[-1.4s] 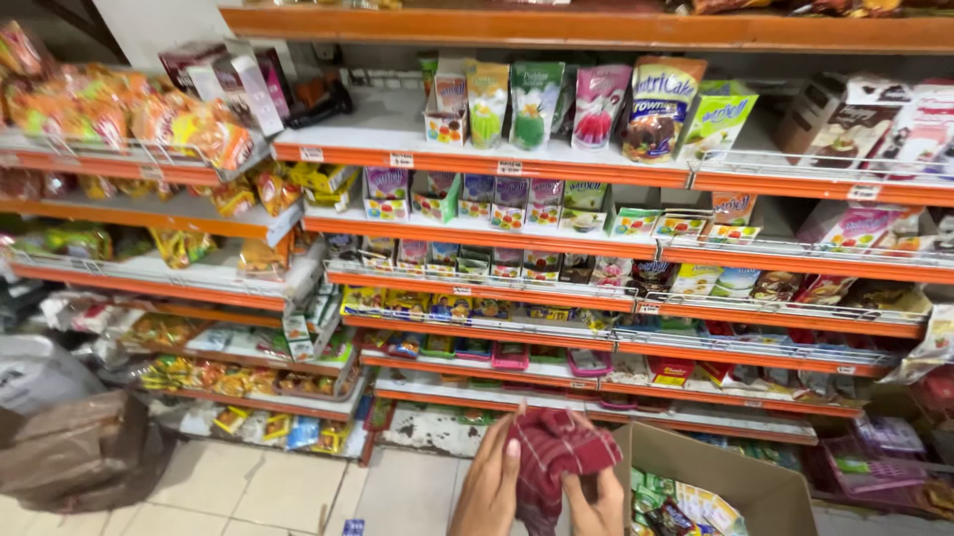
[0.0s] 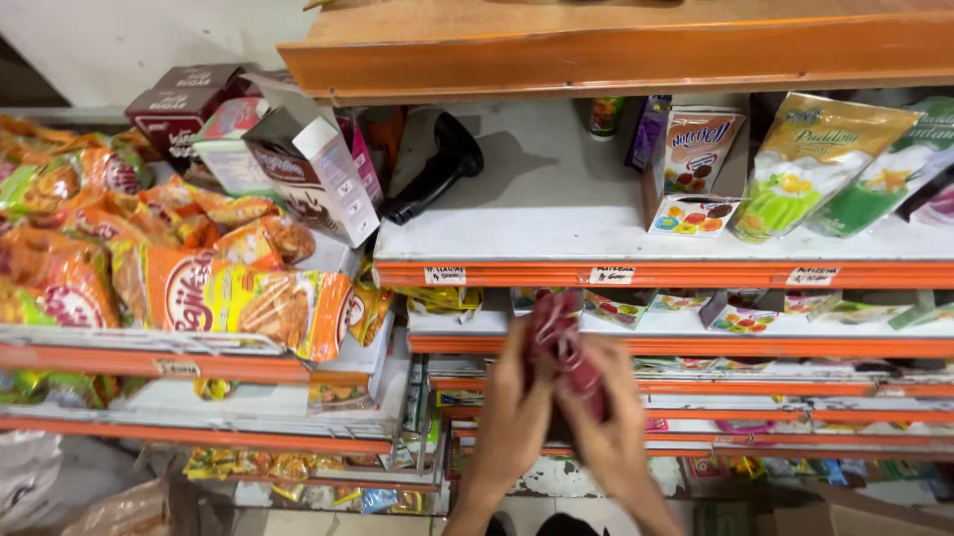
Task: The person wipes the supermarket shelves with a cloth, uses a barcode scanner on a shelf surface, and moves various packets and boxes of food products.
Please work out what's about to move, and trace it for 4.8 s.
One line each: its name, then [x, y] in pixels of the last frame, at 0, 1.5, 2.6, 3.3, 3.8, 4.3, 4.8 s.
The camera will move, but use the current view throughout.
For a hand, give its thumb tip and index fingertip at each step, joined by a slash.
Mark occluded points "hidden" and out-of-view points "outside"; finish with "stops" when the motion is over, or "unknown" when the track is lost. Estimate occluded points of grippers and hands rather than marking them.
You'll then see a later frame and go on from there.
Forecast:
dark red checked cloth: [560, 354] [564, 257] [593, 243] [500, 224] [470, 263] [390, 225] [500, 255]
black barcode scanner: [438, 164] [438, 164] [471, 196] [381, 392] [380, 346] [362, 370] [254, 313]
left hand: [547, 342]/[539, 307] [514, 161]/[499, 140] [462, 258]/[436, 221] [367, 432]/[385, 397] [372, 398]/[381, 355] [343, 436]/[338, 373] [235, 367]/[198, 297]
right hand: [559, 383]/[570, 340] [511, 258]/[517, 219] [574, 226]/[574, 200] [470, 193]/[480, 178] [459, 255]/[476, 218] [381, 244]/[401, 216] [479, 239]/[500, 233]

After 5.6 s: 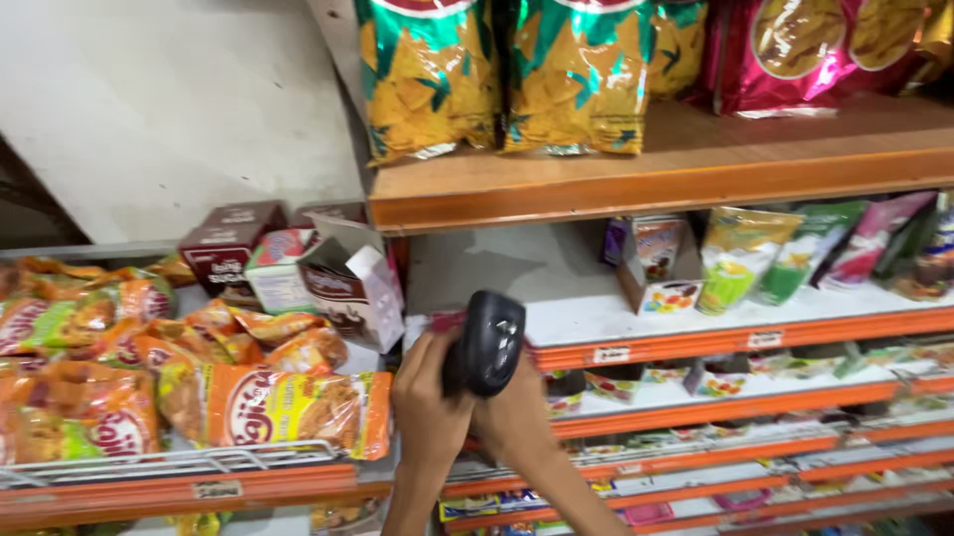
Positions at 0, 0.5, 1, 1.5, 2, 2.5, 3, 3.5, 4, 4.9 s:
dark red checked cloth: [447, 328] [523, 375] [509, 375] [521, 378] [501, 384] [510, 376] [517, 331] [563, 317] [574, 317] [542, 347]
black barcode scanner: [484, 347] [486, 295] [486, 299] [476, 278] [460, 281] [462, 282] [476, 279] [468, 265] [465, 258] [535, 253]
left hand: [468, 373]/[455, 330] [458, 325]/[456, 286] [461, 318]/[456, 283] [462, 303]/[448, 278] [460, 298]/[434, 275] [461, 301]/[440, 283] [462, 315]/[454, 294] [457, 299]/[442, 277] [470, 292]/[423, 262] [534, 281]/[511, 264]
right hand: [460, 389]/[465, 338] [497, 335]/[498, 328] [482, 348]/[485, 341] [484, 333]/[485, 325] [467, 340]/[472, 335] [477, 332]/[481, 335] [489, 322]/[492, 328] [530, 286]/[529, 267] [549, 301]/[554, 306] [502, 318]/[497, 292]

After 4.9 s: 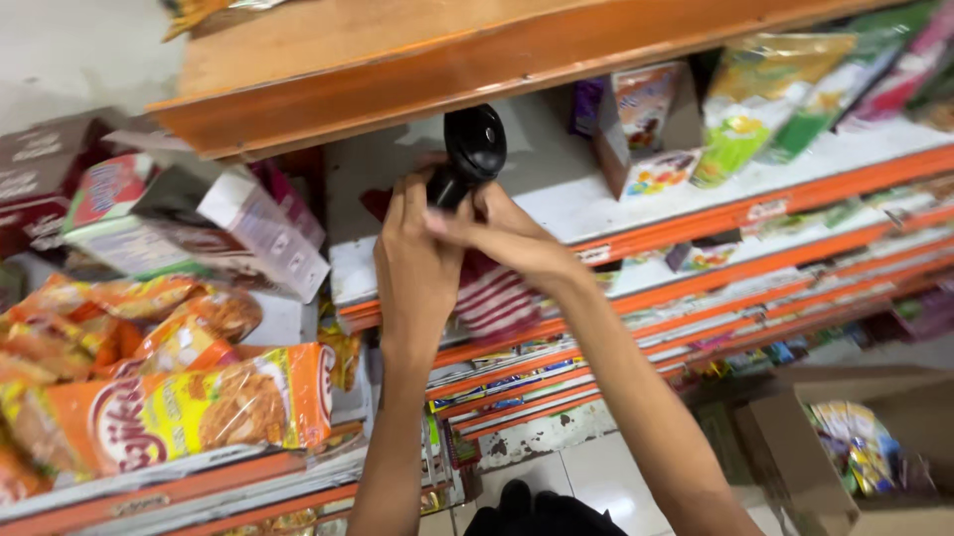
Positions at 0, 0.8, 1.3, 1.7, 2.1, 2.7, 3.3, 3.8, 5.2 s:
dark red checked cloth: [484, 290] [535, 216] [607, 243] [685, 216] [788, 178] [886, 148] [835, 181] [867, 174] outside
black barcode scanner: [468, 153] [659, 383] [768, 401] [879, 357] [937, 297] outside outside outside outside
left hand: [466, 202]/[434, 177] [507, 289]/[550, 249] [590, 312]/[620, 255] [635, 260]/[708, 213] [743, 224]/[825, 162] [867, 195]/[918, 156] [835, 210]/[870, 173] [860, 195]/[874, 167] outside
right hand: [433, 250]/[429, 208] [619, 401]/[611, 388] [716, 413]/[709, 395] [776, 365]/[772, 350] [845, 315]/[838, 311] [944, 261]/[934, 259] outside outside outside

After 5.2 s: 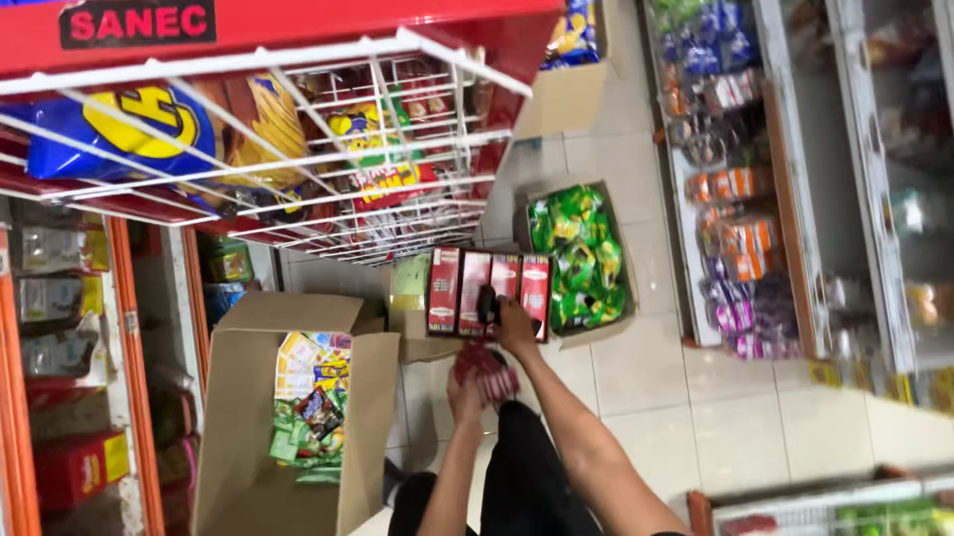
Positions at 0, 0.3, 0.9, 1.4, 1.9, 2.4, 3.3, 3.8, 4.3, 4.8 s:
dark red checked cloth: [484, 372] [474, 368] outside outside hidden outside outside outside outside outside
black barcode scanner: [487, 305] [481, 291] [602, 468] hidden hidden hidden hidden hidden hidden hidden
left hand: [472, 356]/[467, 349] [461, 368]/[459, 358] outside outside unknown
right hand: [488, 317]/[494, 288] [476, 296]/[493, 273] outside outside unknown

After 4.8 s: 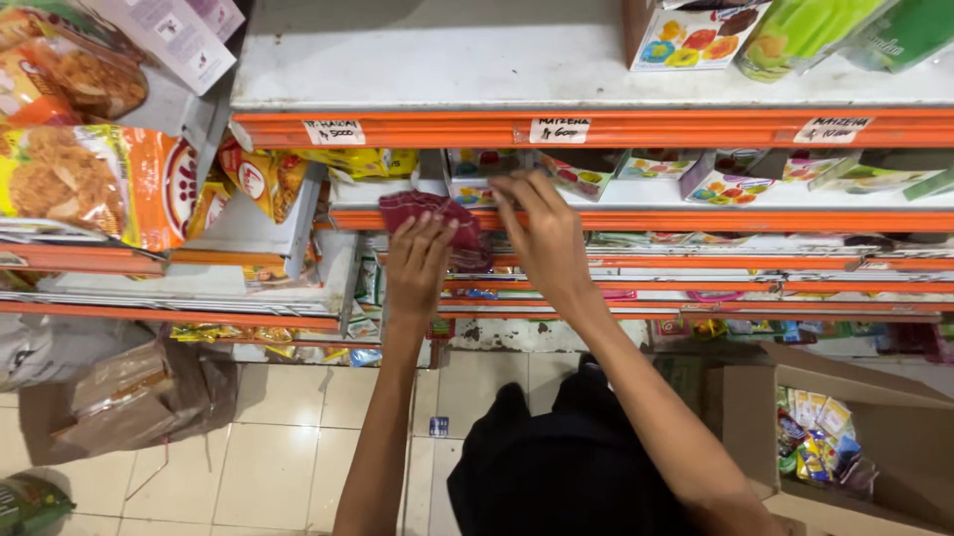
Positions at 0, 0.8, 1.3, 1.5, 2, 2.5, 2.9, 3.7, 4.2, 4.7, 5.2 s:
dark red checked cloth: [435, 228] [488, 233] [460, 236] [431, 237] [477, 215] [525, 235] [630, 232] [664, 230] [650, 229] [652, 232] [705, 246]
green jelly powder display box: [575, 174] [562, 180] [539, 187] [554, 175] stops
blue jelly powder display box: [657, 165] [657, 165] [657, 165] [657, 165] [615, 162] [642, 176] stops
purple jelly powder display box: [727, 180] [727, 180] [727, 180] [727, 180] [727, 180] [751, 190] [712, 180] stops
pink jelly powder display box: [808, 165] [808, 165] [808, 165] [808, 165] [808, 165] [808, 165] [806, 180] [780, 183] stops
olive green jelly powder display box: [875, 174] [875, 174] [875, 174] [875, 174] [875, 174] [875, 174] [875, 174] [938, 184] [941, 194] stops
left hand: [442, 237]/[445, 216] [508, 255]/[507, 237] [480, 262]/[475, 244] [459, 251]/[450, 238] [506, 231]/[497, 218] [541, 248]/[533, 233] [644, 257]/[654, 236] [678, 251]/[687, 235] [665, 247]/[677, 231] [649, 252]/[667, 232] [703, 264]/[714, 245]
right hand: [494, 195]/[495, 171] [564, 199]/[573, 167] [546, 200]/[545, 187] [565, 212]/[567, 182] [607, 195]/[608, 179] [737, 200]/[753, 180] [770, 199]/[780, 167] [904, 191]/[919, 170] outside [946, 203]/outside outside

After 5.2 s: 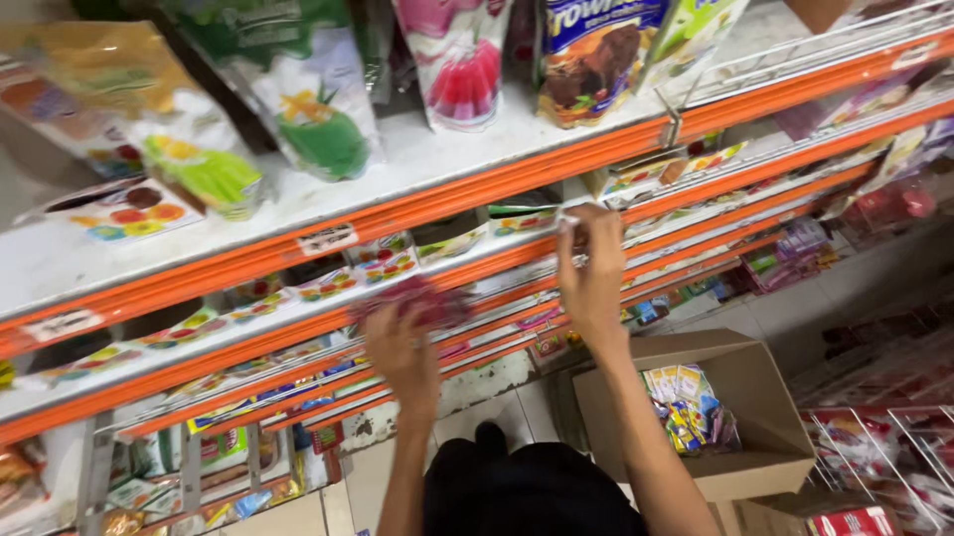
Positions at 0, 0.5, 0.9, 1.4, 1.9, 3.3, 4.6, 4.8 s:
dark red checked cloth: [413, 307] [465, 290] [422, 302] [461, 292] [409, 304] [151, 403] [209, 390] [211, 402]
purple jelly powder display box: [75, 360] [75, 360] [75, 360] hidden hidden [100, 346] [148, 331] [148, 331]
low fruit-printed jelly powder display box: [634, 179] [628, 185] [598, 190] [600, 196] [600, 196] hidden hidden hidden
orange jelly powder display box: [710, 156] [710, 156] [710, 156] [682, 169] [671, 169] hidden hidden hidden
left hand: [424, 321]/[415, 304] [479, 310]/[476, 291] [447, 315]/[439, 298] [480, 314]/[477, 296] [424, 322]/[420, 308] [139, 400]/[59, 363] [166, 394]/[105, 347] [177, 404]/[105, 362]
right hand: [563, 222]/[566, 207] [614, 189]/[627, 166] [578, 216]/[582, 204] [671, 185]/[677, 176] [681, 229]/[687, 212] [110, 357]/[101, 343] [469, 297]/[461, 296] [673, 193]/[678, 181]

